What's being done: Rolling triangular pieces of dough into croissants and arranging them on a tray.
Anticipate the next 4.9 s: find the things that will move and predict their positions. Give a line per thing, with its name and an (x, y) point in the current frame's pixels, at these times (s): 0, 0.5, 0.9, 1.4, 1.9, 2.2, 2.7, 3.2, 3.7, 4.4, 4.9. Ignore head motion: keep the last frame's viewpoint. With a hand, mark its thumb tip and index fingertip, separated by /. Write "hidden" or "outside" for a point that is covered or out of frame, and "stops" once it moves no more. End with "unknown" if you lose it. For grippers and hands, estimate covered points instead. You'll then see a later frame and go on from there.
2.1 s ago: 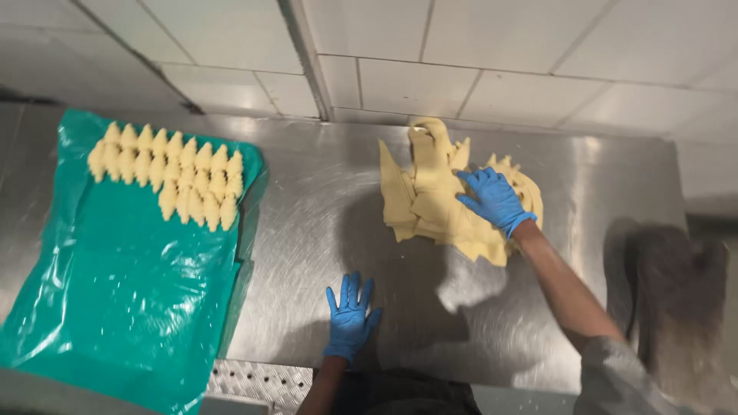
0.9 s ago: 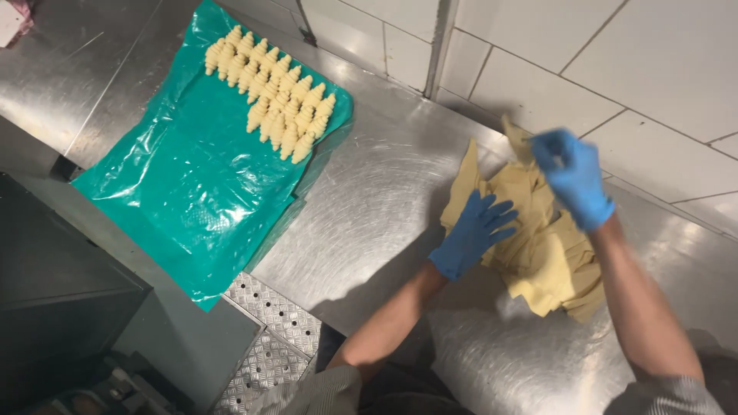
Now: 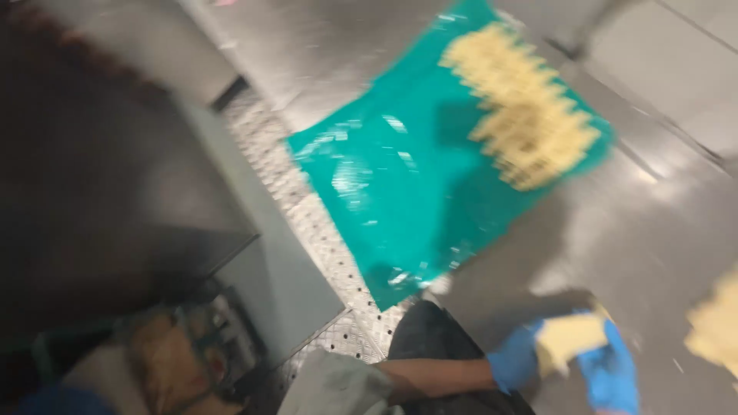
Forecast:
triangular croissant dough piece: (571, 337) (551, 313) (543, 302) (549, 300) (563, 290) (572, 283) (572, 281) (567, 287) stops
left hand: (547, 320)/(583, 320) (513, 317)/(528, 322) (485, 333)/(484, 324) (513, 363)/(531, 324) (512, 364)/(531, 325) (512, 363)/(529, 323) (511, 357)/(530, 318) (507, 338)/(526, 294) (501, 341)/(517, 297) (496, 350)/(531, 319) (502, 345)/(527, 317)
right hand: (609, 328)/(591, 317) (583, 294)/(583, 282) (573, 277)/(567, 273) (579, 276)/(576, 270) (634, 242)/(623, 239) (666, 225)/(653, 224) (682, 206)/(671, 205) (523, 337)/(559, 333) (512, 348)/(550, 338) (491, 335)/(528, 325) (504, 339)/(533, 323)

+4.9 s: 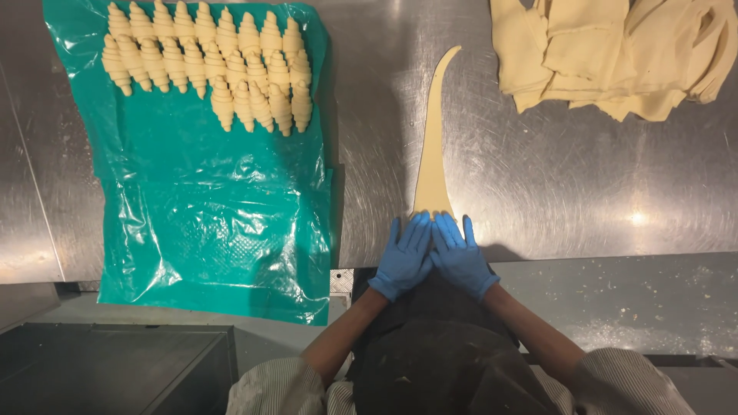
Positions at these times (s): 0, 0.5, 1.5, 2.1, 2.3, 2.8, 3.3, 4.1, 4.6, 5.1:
triangular croissant dough piece: (432, 167) (432, 165) (434, 166) (446, 160) (452, 166) (467, 200) (476, 211) (489, 214) (491, 205) (498, 208)
left hand: (436, 259)/(428, 222) (436, 241)/(428, 206) (428, 191)/(428, 169) (441, 180)/(444, 138) (445, 175)/(446, 151) (457, 211)/(463, 187) (470, 230)/(476, 199) (473, 221)/(484, 195) (482, 217)/(492, 190) (489, 214)/(501, 190)
right hand: (432, 253)/(436, 222) (435, 237)/(434, 208) (436, 193)/(437, 171) (445, 182)/(469, 128) (453, 182)/(456, 123) (494, 218)/(482, 166) (494, 229)/(484, 172) (508, 222)/(501, 167) (515, 215)/(511, 161) (521, 211)/(520, 162)

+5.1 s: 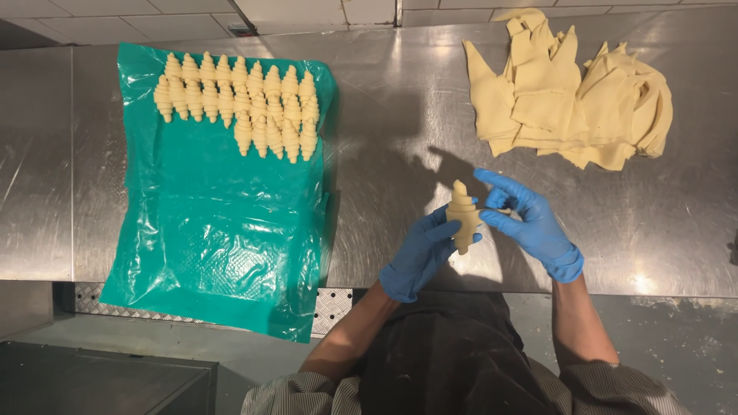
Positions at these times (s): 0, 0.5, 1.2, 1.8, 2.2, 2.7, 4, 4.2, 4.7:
triangular croissant dough piece: (462, 217) (463, 210) (463, 201) (364, 179) (277, 154) (218, 124) (227, 132) stops
left hand: (453, 221)/(467, 204) (458, 217)/(470, 201) (456, 213)/(464, 188) (348, 187)/(367, 168) (275, 167)/(270, 152) (225, 135)/(191, 116) (484, 238)/(473, 205) (484, 237)/(475, 205) (524, 197)/(515, 180)
right hand: (481, 219)/(478, 176) (488, 215)/(489, 171) (484, 195)/(483, 158) (380, 168)/(378, 141) (336, 162)/(336, 128) (396, 164)/(403, 137) (550, 99)/(560, 57) (551, 92)/(555, 56) (553, 66)/(555, 63)

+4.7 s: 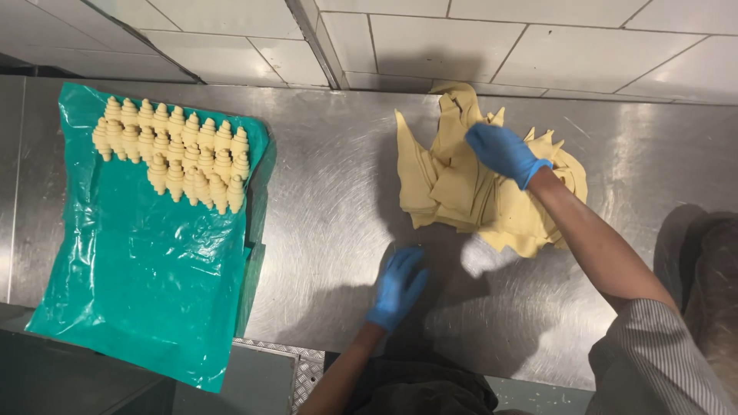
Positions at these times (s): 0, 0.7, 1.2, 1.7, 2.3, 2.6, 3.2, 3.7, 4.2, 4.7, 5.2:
triangular croissant dough piece: (460, 175) (379, 264) (355, 290) (339, 284) (330, 280) (333, 264) (336, 248) (327, 263) (339, 261) stops
left hand: (424, 273)/(419, 254) (364, 271)/(375, 263) (325, 308)/(343, 299) (305, 332)/(326, 329) (344, 351)/(339, 308) (344, 351)/(338, 307) (344, 349)/(340, 307) (323, 335)/(305, 288) (324, 348)/(311, 300) (320, 359)/(317, 316) (325, 334)/(329, 306)
right hand: (470, 143)/(473, 140) (386, 304)/(386, 292) (360, 273)/(357, 269) (342, 257)/(339, 252) (325, 246)/(323, 241) (334, 205)/(327, 204) (346, 146)/(339, 152) (350, 186)/(363, 163) (332, 331)/(350, 310) (328, 346)/(342, 317) (319, 334)/(332, 308)

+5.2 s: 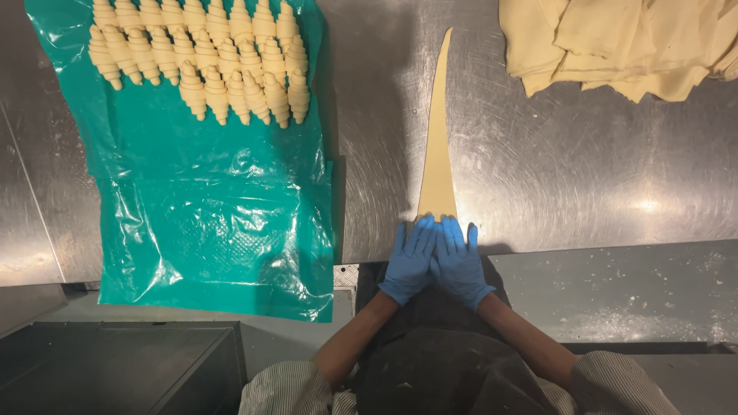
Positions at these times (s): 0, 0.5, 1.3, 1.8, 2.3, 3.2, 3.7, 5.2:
triangular croissant dough piece: (436, 167) (437, 165) (438, 171) (441, 171) (452, 161) (517, 190) (537, 183) (561, 182)
left hand: (434, 256)/(435, 224) (444, 265)/(434, 218) (430, 209)/(432, 192) (434, 197)/(437, 175) (453, 175)/(454, 142) (514, 200)/(519, 178) (524, 190)/(528, 169) (550, 189)/(553, 167)
right hand: (429, 257)/(438, 227) (436, 253)/(439, 220) (442, 213)/(443, 195) (449, 195)/(449, 179) (456, 185)/(478, 132) (531, 203)/(524, 154) (557, 196)/(552, 145) (584, 186)/(578, 139)

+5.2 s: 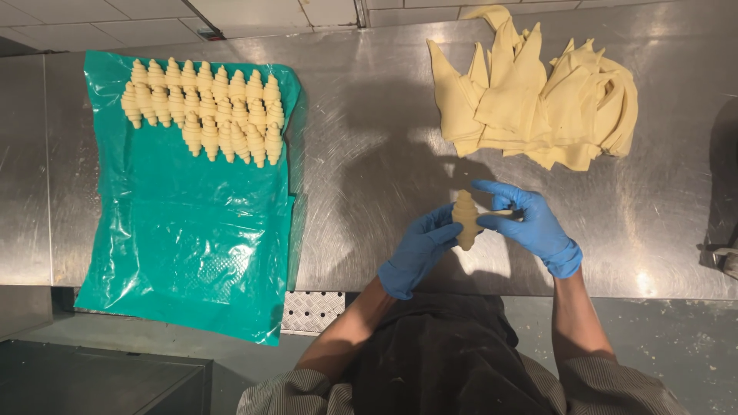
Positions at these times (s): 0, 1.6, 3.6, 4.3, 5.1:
triangular croissant dough piece: (465, 219) (463, 220) (192, 130) (184, 132) (184, 132)
left hand: (455, 224)/(464, 208) (452, 224)/(464, 206) (201, 139)/(186, 125) (344, 218)/(348, 218) (442, 228)/(441, 219)
right hand: (480, 222)/(474, 184) (482, 215)/(482, 181) (574, 255)/(583, 248) (475, 138)/(483, 105) (478, 123)/(483, 119)

